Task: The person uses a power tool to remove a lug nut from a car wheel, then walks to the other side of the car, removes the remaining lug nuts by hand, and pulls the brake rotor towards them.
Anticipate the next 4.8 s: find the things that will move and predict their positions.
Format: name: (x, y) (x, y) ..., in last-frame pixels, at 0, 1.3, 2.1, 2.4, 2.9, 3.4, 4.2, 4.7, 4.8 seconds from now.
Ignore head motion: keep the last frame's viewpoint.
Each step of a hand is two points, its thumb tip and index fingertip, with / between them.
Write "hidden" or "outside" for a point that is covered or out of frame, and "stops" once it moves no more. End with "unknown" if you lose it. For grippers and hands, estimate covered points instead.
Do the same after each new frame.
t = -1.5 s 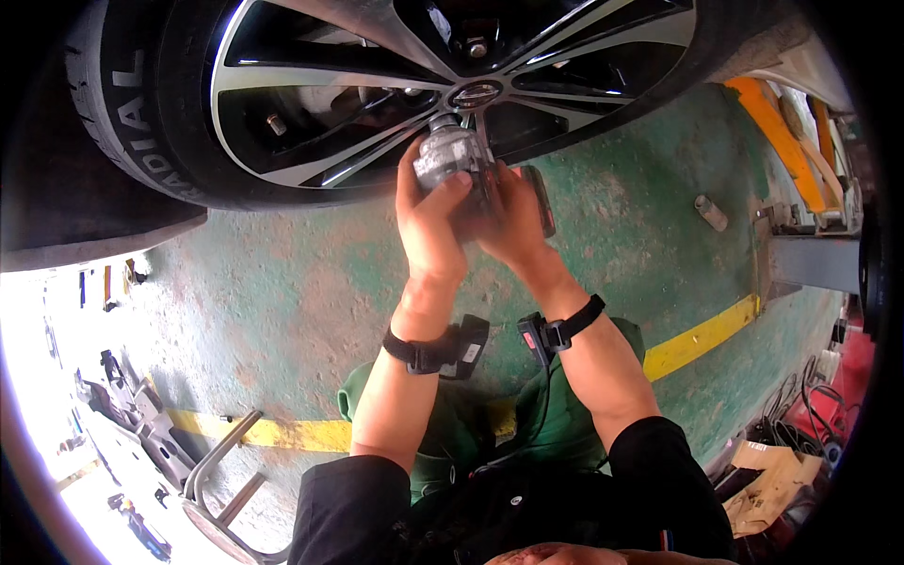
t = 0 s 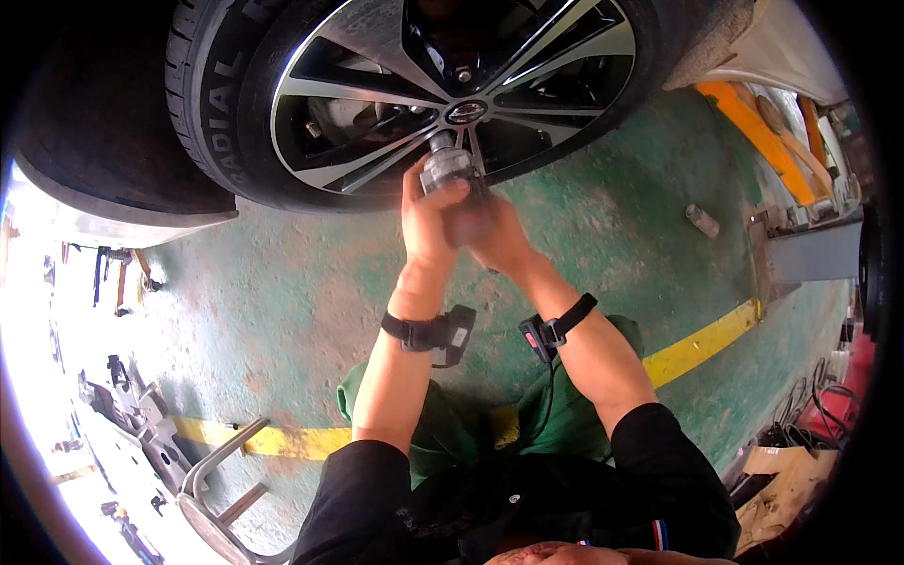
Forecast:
cordless impact wrench: (455, 184) (498, 161) (497, 163) (498, 163) (499, 163) (498, 162) (500, 159) (517, 187) (521, 178)
left hand: (461, 186)/(437, 154) (508, 170)/(479, 146) (509, 166)/(476, 148) (512, 167)/(475, 148) (512, 167)/(474, 147) (513, 167)/(474, 146) (510, 169)/(479, 133) (524, 198)/(500, 152) (530, 189)/(504, 142)
right hand: (451, 227)/(455, 188) (478, 207)/(489, 183) (489, 203)/(504, 171) (486, 204)/(502, 174) (488, 205)/(503, 173) (489, 203)/(502, 170) (492, 205)/(493, 176) (500, 226)/(508, 194) (504, 221)/(514, 185)

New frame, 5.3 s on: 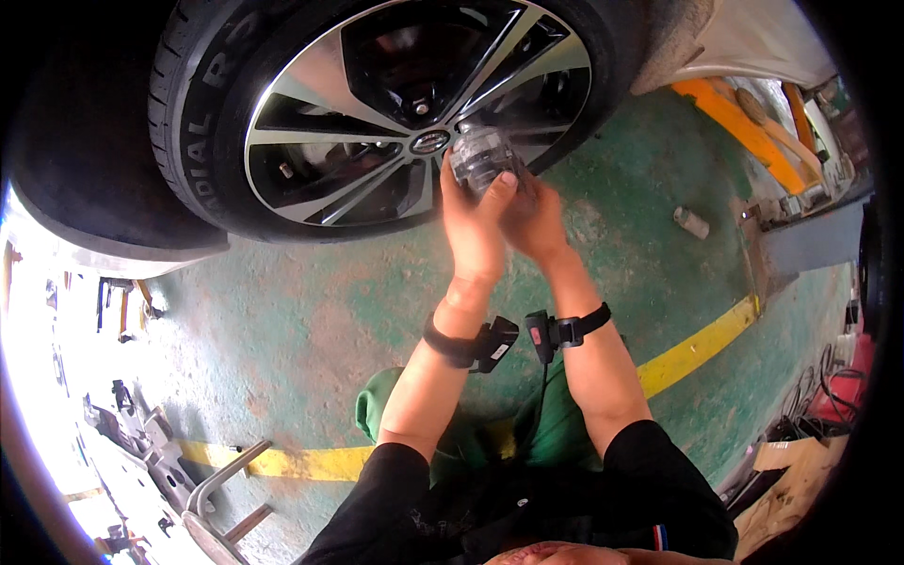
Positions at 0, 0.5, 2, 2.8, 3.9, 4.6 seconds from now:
cordless impact wrench: (486, 162) (490, 162) (493, 162) (498, 159) (481, 182) (460, 162)
left hand: (507, 176)/(468, 145) (488, 166)/(457, 143) (496, 166)/(458, 133) (512, 164)/(463, 130) (479, 199)/(446, 152) (439, 170)/(417, 142)
right hand: (484, 201)/(495, 169) (475, 206)/(487, 168) (471, 202)/(484, 168) (476, 206)/(486, 170) (462, 236)/(470, 200) (446, 202)/(456, 165)

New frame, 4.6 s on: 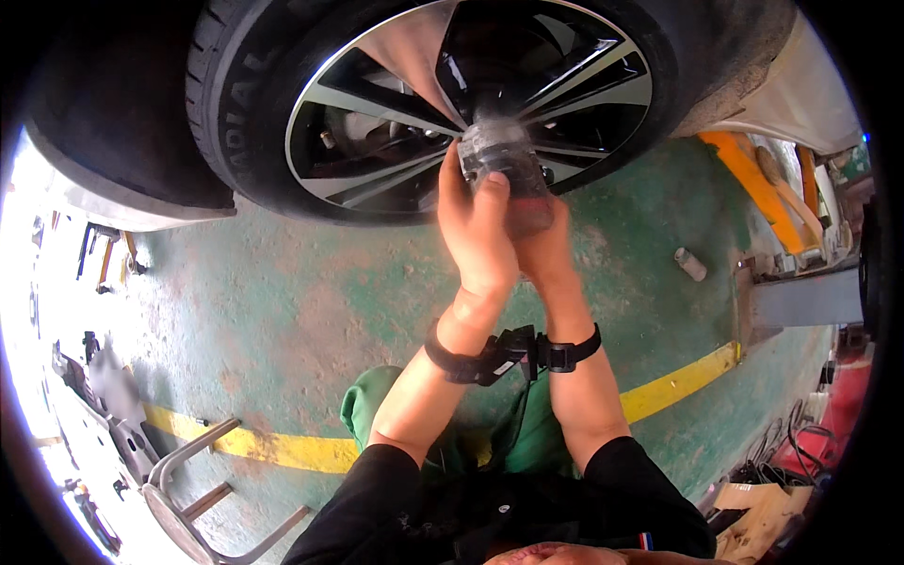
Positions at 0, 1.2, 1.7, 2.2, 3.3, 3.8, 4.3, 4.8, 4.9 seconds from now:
cordless impact wrench: (506, 169) (509, 166) (508, 167) (516, 162) (448, 189) (456, 187) stops
left hand: (490, 173)/(467, 139) (497, 168)/(468, 127) (495, 171)/(468, 128) (521, 168)/(475, 120) (428, 200)/(428, 163) (450, 197)/(417, 163) stops
right hand: (482, 207)/(498, 171) (474, 205)/(493, 175) (473, 206)/(492, 176) (467, 200)/(488, 156) (451, 222)/(468, 195) (430, 235)/(448, 198) stops

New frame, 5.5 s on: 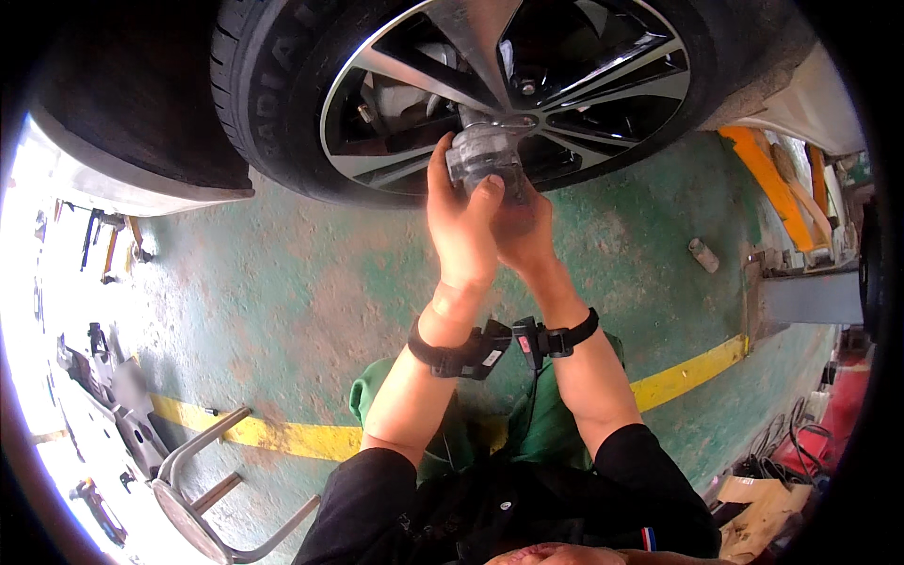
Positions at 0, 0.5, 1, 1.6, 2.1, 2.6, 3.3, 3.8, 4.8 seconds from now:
cordless impact wrench: (490, 169) (483, 170) (497, 209) (490, 189) (486, 190) (486, 190) (487, 190) (484, 194) (532, 183)
left hand: (489, 180)/(457, 137) (484, 181)/(464, 129) (492, 220)/(478, 172) (494, 199)/(471, 155) (484, 190)/(477, 159) (483, 188)/(477, 157) (485, 189)/(480, 159) (477, 182)/(488, 161) (538, 188)/(526, 160)
right hand: (470, 208)/(487, 168) (463, 212)/(480, 173) (489, 243)/(503, 217) (466, 228)/(478, 197) (475, 222)/(495, 200) (478, 218)/(491, 197) (479, 220)/(494, 196) (480, 222)/(496, 194) (527, 210)/(540, 185)

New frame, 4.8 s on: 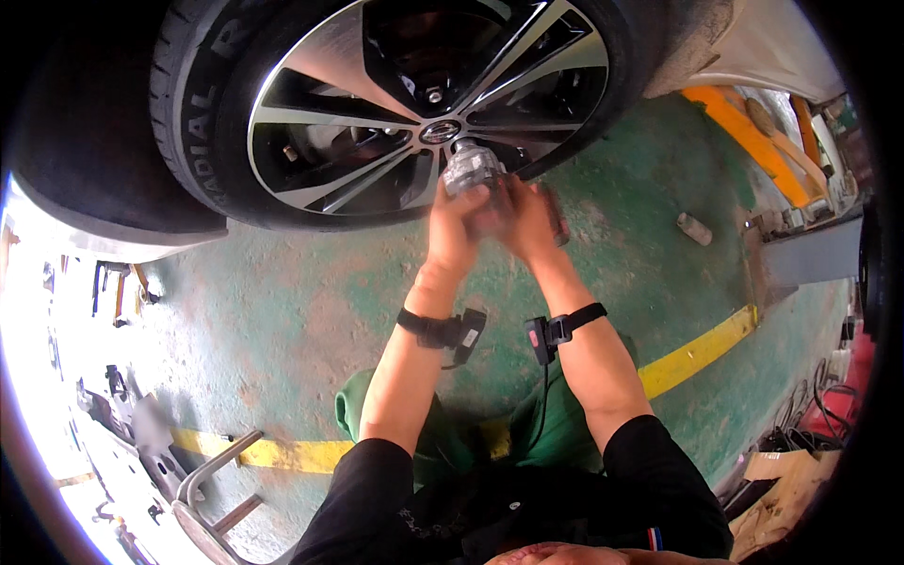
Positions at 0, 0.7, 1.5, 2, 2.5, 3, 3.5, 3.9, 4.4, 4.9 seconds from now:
cordless impact wrench: (479, 184) (478, 182) (476, 185) (475, 186) (476, 231) (471, 255) (500, 244) (502, 248) (489, 247) (484, 241)
left hand: (479, 188)/(469, 162) (484, 184)/(468, 164) (480, 184)/(470, 166) (443, 149)/(479, 147) (448, 191)/(477, 196) (454, 222)/(459, 221) (492, 210)/(490, 211) (486, 215)/(485, 209) (463, 216)/(476, 207) (437, 204)/(465, 196)
right hand: (482, 211)/(493, 184) (474, 216)/(483, 193) (476, 214)/(485, 191) (481, 207)/(485, 181) (474, 255)/(478, 226) (458, 290)/(461, 273) (500, 273)/(504, 252) (496, 281)/(501, 259) (493, 275)/(502, 256) (484, 272)/(498, 250)

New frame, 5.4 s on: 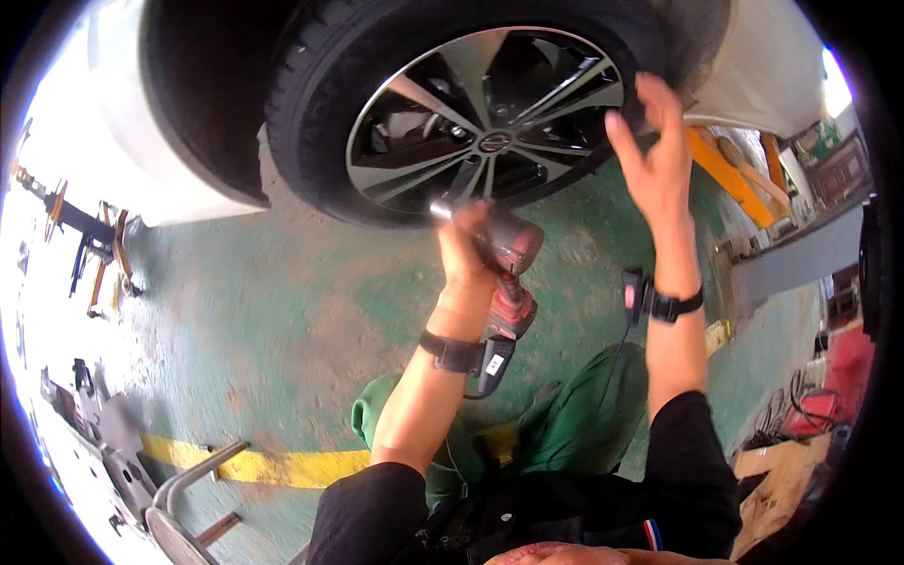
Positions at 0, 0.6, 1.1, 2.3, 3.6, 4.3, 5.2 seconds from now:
cordless impact wrench: (506, 246) (535, 252) (548, 261) (530, 237) (489, 280) (497, 275) (498, 291)
left hand: (479, 205)/(489, 203) (519, 218)/(528, 212) (534, 222)/(543, 226) (512, 201)/(525, 204) (490, 260)/(499, 255) (501, 259)/(506, 263) (308, 399)/(313, 386)
right hand: (612, 120)/(645, 82) (543, 22)/outside (534, 11)/outside (524, 277)/(546, 236) (501, 295)/(507, 250) (502, 290)/(508, 259) (512, 312)/(498, 264)

